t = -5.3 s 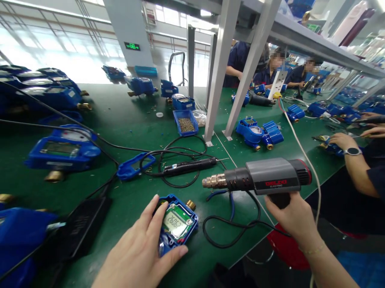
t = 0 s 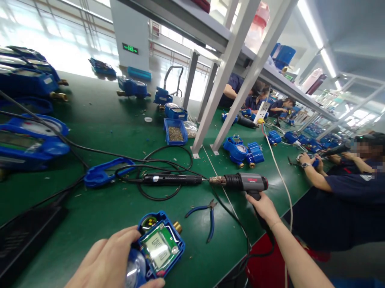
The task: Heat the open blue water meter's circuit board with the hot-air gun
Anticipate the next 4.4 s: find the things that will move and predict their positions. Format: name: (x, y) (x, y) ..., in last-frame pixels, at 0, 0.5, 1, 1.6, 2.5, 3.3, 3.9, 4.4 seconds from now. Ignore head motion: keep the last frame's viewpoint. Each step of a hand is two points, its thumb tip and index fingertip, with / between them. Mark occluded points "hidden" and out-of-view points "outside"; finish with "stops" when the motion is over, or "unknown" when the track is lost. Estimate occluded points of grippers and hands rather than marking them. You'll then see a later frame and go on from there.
open blue water meter: (148, 264) (147, 268) (156, 283) (151, 277) (128, 286) outside (127, 280) (137, 281)
gray and black hot-air gun: (250, 182) (237, 183) (237, 179) stops
right hand: (249, 195)/(252, 197) (241, 196)/(246, 191) (170, 274)/(178, 228) outside/(170, 235) outside/(138, 258) (145, 277)/(154, 286) (146, 262)/(140, 252) (146, 269)/(161, 227)

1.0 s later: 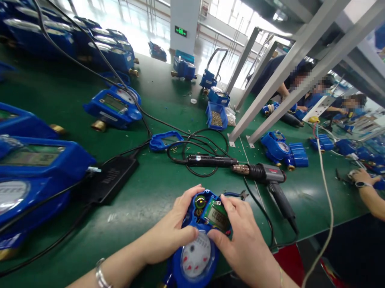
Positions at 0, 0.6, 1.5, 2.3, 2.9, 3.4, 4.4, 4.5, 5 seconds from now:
open blue water meter: (202, 236) (198, 229) (185, 229) (182, 241) (183, 224) (191, 229) (193, 213) (194, 213) (193, 223)
left hand: (197, 231)/(202, 189) (185, 238)/(201, 202) (186, 219)/(202, 205) (192, 191)/(211, 206) (186, 191)/(201, 199) (167, 198)/(188, 193) (180, 232)/(192, 205) (181, 233)/(193, 204) (183, 241)/(191, 202)
right hand: (212, 234)/(221, 199) (197, 242)/(214, 203) (190, 246)/(192, 212) (193, 228)/(199, 237) (199, 217)/(193, 208) (201, 223)/(205, 194) (205, 219)/(199, 211) (201, 223)/(197, 210) (198, 255)/(204, 193)

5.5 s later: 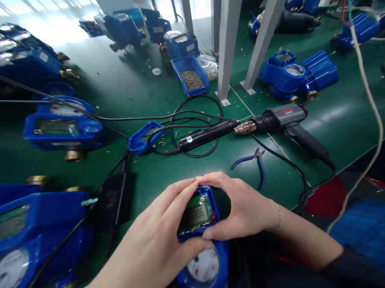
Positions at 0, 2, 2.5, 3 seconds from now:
gray and black hot-air gun: (286, 117) (273, 112) (307, 102) (346, 115)
right hand: (204, 245)/(198, 182) (277, 130)/(284, 123) (301, 130)/(320, 115) (326, 141)/(350, 127)

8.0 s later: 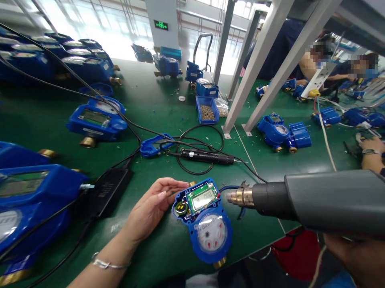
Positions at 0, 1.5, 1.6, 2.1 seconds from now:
open blue water meter: (203, 220) (196, 228) (193, 230) (187, 221)
gray and black hot-air gun: (334, 204) (287, 167) stops
left hand: (170, 191)/(178, 184) (187, 224)/(188, 188) (187, 226)/(189, 188) (184, 228)/(190, 193)
right hand: (318, 217)/(344, 211) (192, 231)/(187, 188) (188, 232)/(177, 192) (195, 219)/(185, 192)

